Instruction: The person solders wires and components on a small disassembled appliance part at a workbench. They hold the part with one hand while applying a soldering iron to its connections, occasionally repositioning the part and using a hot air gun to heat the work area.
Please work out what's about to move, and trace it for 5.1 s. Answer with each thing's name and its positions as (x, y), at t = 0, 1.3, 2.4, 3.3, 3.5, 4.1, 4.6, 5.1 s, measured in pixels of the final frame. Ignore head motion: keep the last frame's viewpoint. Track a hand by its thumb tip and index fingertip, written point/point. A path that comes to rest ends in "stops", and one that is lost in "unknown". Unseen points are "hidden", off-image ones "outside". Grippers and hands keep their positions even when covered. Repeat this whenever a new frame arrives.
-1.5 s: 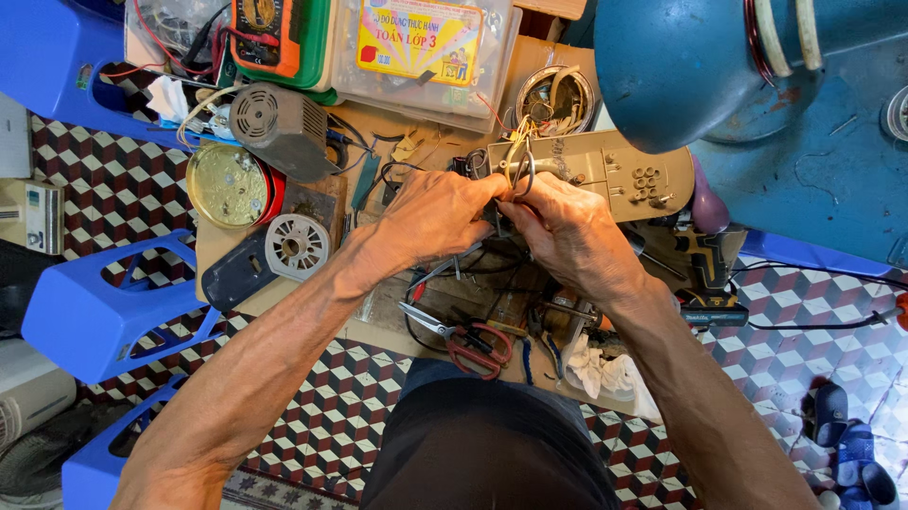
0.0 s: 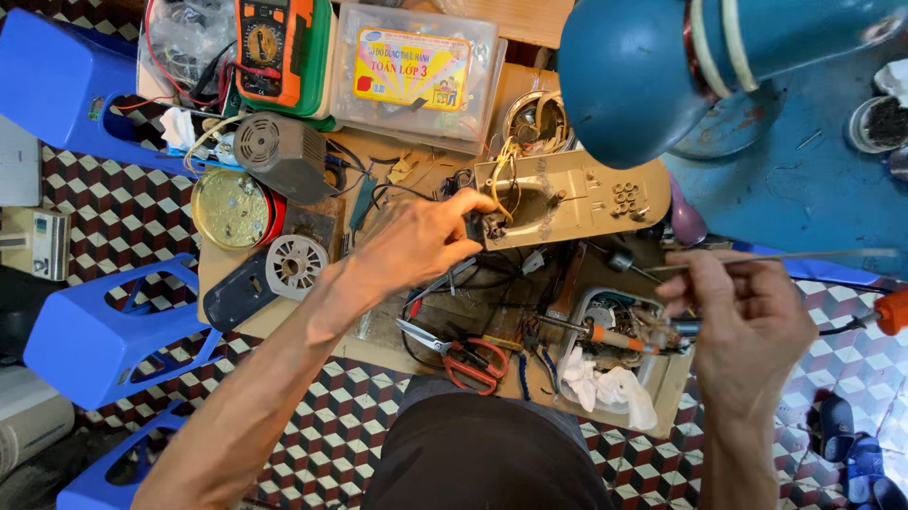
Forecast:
orange-handled soldering iron: (607, 336) (658, 298) (602, 283) (599, 292) stops
left hand: (475, 245)/(487, 203) (467, 230)/(469, 231) (461, 234)/(464, 238) (461, 233)/(465, 236) (462, 234)/(464, 236) (463, 234)/(467, 236) (466, 236)/(467, 235) (469, 242)/(468, 239)
right hand: (696, 259)/(685, 259) (662, 306)/(676, 283) (598, 279)/(609, 273) (594, 291)/(603, 285) (593, 292)/(604, 288) (595, 290)/(606, 285) stops

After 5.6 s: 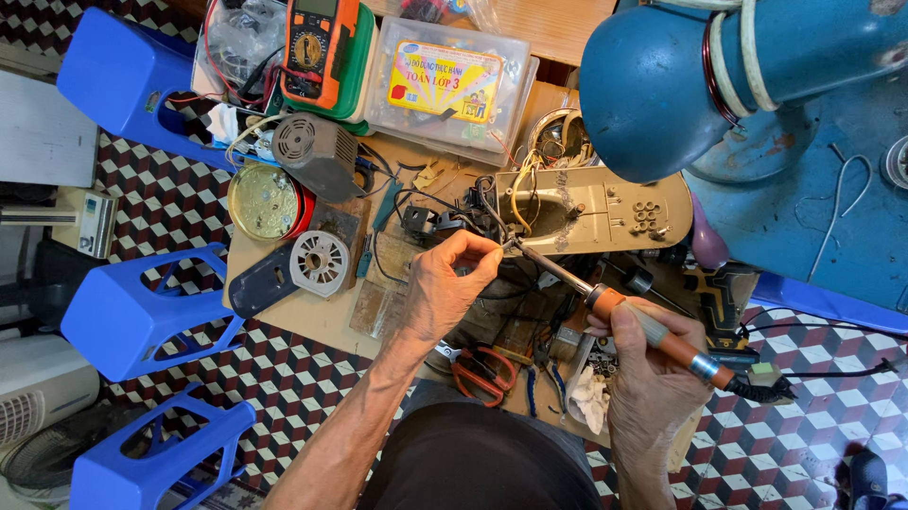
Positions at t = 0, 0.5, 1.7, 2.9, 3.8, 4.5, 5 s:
orange-handled soldering iron: (630, 317) (631, 317) (627, 321) (641, 304) (641, 294) (644, 296) (645, 301)
short piece of solder wire: (505, 246) (506, 246) (504, 246) (501, 252) (497, 259) stops
left hand: (497, 258)/(494, 255) (499, 258)/(494, 255) (491, 254)/(492, 252) (495, 263)/(490, 265) (492, 279)/(486, 275) (494, 285)/(488, 281) (492, 284)/(488, 285)
right hand: (623, 314)/(637, 307) (622, 315)/(639, 307) (615, 321)/(632, 315) (633, 301)/(648, 289) (635, 289)/(648, 279) (634, 291)/(651, 279) (637, 297)/(651, 285)

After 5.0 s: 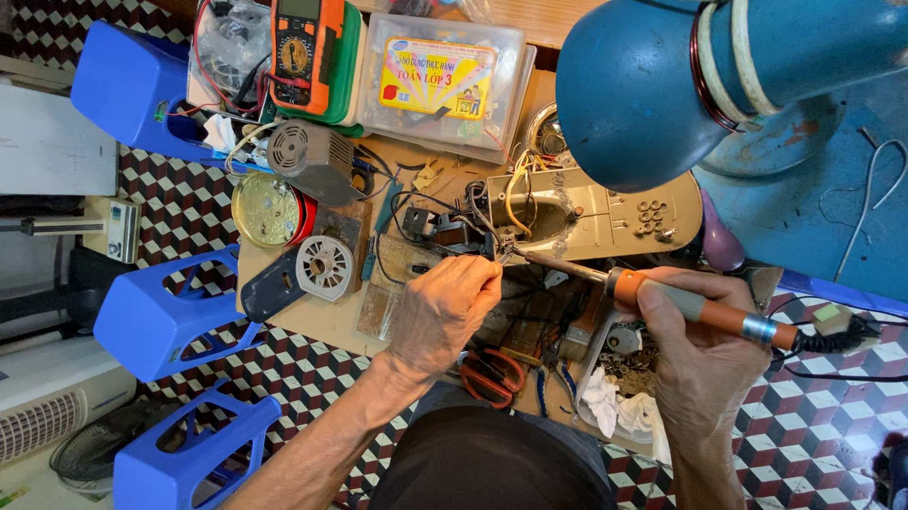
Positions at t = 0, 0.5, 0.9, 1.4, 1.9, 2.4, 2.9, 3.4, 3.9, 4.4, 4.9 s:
orange-handled soldering iron: (658, 295) (659, 298) (659, 297) (658, 298) (658, 294) (657, 294) (647, 295) (645, 295) (642, 302) stops
right hand: (649, 291)/(665, 277) (650, 293)/(668, 280) (651, 293)/(667, 279) (652, 295)/(670, 282) (651, 290)/(670, 280) (649, 289)/(667, 278) (643, 293)/(661, 279) (639, 292)/(652, 278) (631, 302)/(652, 285) stops

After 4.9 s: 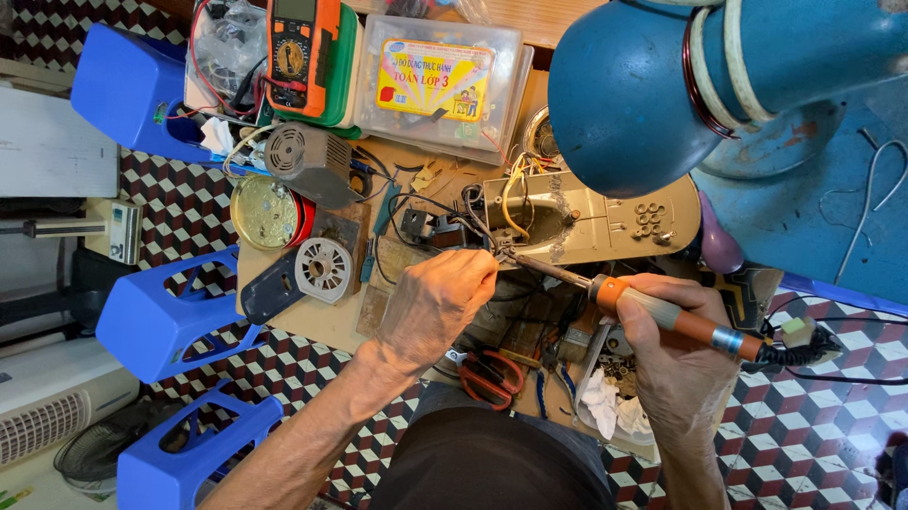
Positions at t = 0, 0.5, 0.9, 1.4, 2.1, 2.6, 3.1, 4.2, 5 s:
orange-handled soldering iron: (638, 303) (638, 303) (637, 303) (650, 302) (647, 297) (658, 303) (668, 309) (690, 276) (694, 264)
short piece of solder wire: (498, 256) (498, 255) (500, 256) (501, 256) (499, 257) (476, 254) (491, 254) (499, 257) (499, 259)
left hand: (495, 275)/(484, 280) (494, 271)/(483, 276) (497, 274)/(488, 281) (495, 275)/(489, 276) (495, 278)/(491, 276) (466, 272)/(462, 266) (476, 266)/(482, 264) (481, 268)/(493, 268) (482, 269)/(493, 269)
right hand: (628, 307)/(647, 290) (626, 306)/(648, 290) (627, 305)/(646, 290) (645, 300)/(662, 285) (641, 298)/(654, 283) (652, 300)/(671, 287) (655, 312)/(674, 291) (680, 289)/(695, 256) (699, 256)/(692, 246)

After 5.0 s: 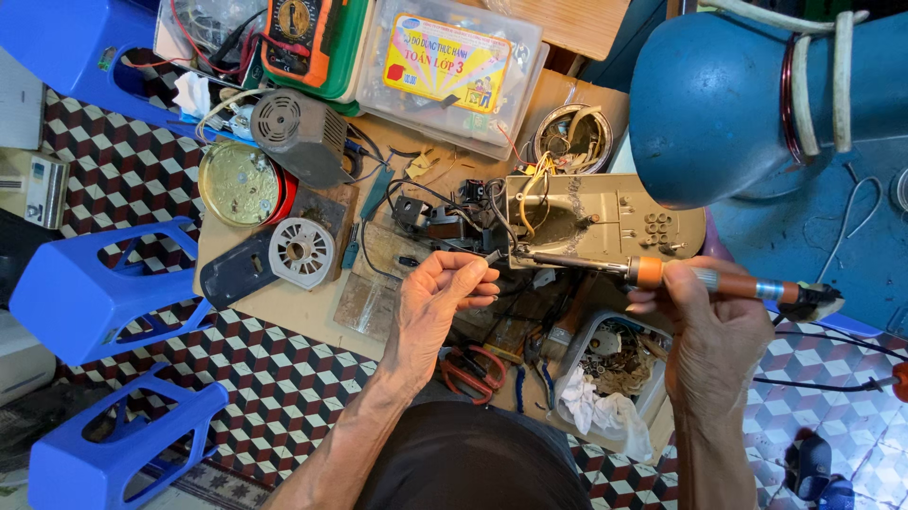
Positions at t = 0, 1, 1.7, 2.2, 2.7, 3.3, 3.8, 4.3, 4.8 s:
orange-handled soldering iron: (675, 276) (663, 265) (668, 281) (660, 286) (660, 292) (669, 300) (655, 302) stops
left hand: (475, 266)/(483, 266) (486, 258)/(483, 255) (498, 246)/(486, 247) (488, 268)/(477, 272) (489, 264)/(480, 263) stops
right hand: (682, 269)/(674, 259) (669, 250)/(656, 249) (662, 263)/(653, 260) (650, 274)/(641, 271) (647, 283)/(645, 279) (664, 291)/(664, 288) (643, 291)/(643, 287) (630, 290)/(632, 288) (635, 296)/(642, 291)

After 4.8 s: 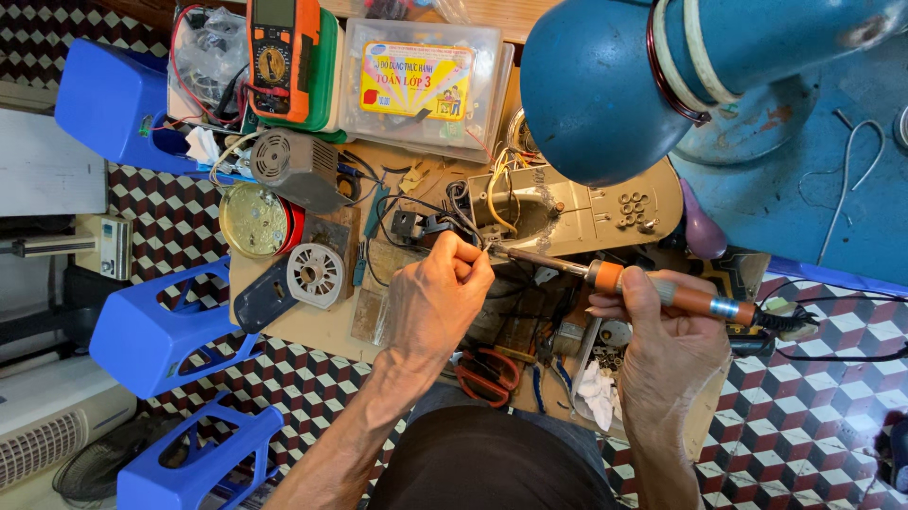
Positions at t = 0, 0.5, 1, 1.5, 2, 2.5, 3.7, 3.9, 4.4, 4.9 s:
orange-handled soldering iron: (633, 285) (630, 286) (644, 287) (629, 277) (632, 283) (633, 285) (631, 374) (633, 364) stops
short piece of solder wire: (487, 248) (486, 250) (485, 249) (486, 248) (486, 249) (486, 250) (494, 250) (494, 250) (504, 222) (503, 231)
left hand: (485, 259)/(469, 266) (487, 262)/(470, 269) (485, 261)/(470, 270) (485, 261)/(470, 270) (484, 262)/(469, 271) (485, 263)/(470, 271) (487, 264)/(472, 265) (488, 262)/(472, 261) (499, 232)/(484, 236) (500, 240)/(487, 243)
right hand: (635, 278)/(644, 273) (635, 281)/(644, 276) (649, 281)/(659, 276) (633, 269)/(639, 264) (637, 274)/(644, 272) (637, 277)/(645, 275) (666, 370)/(655, 378) outside outside outside

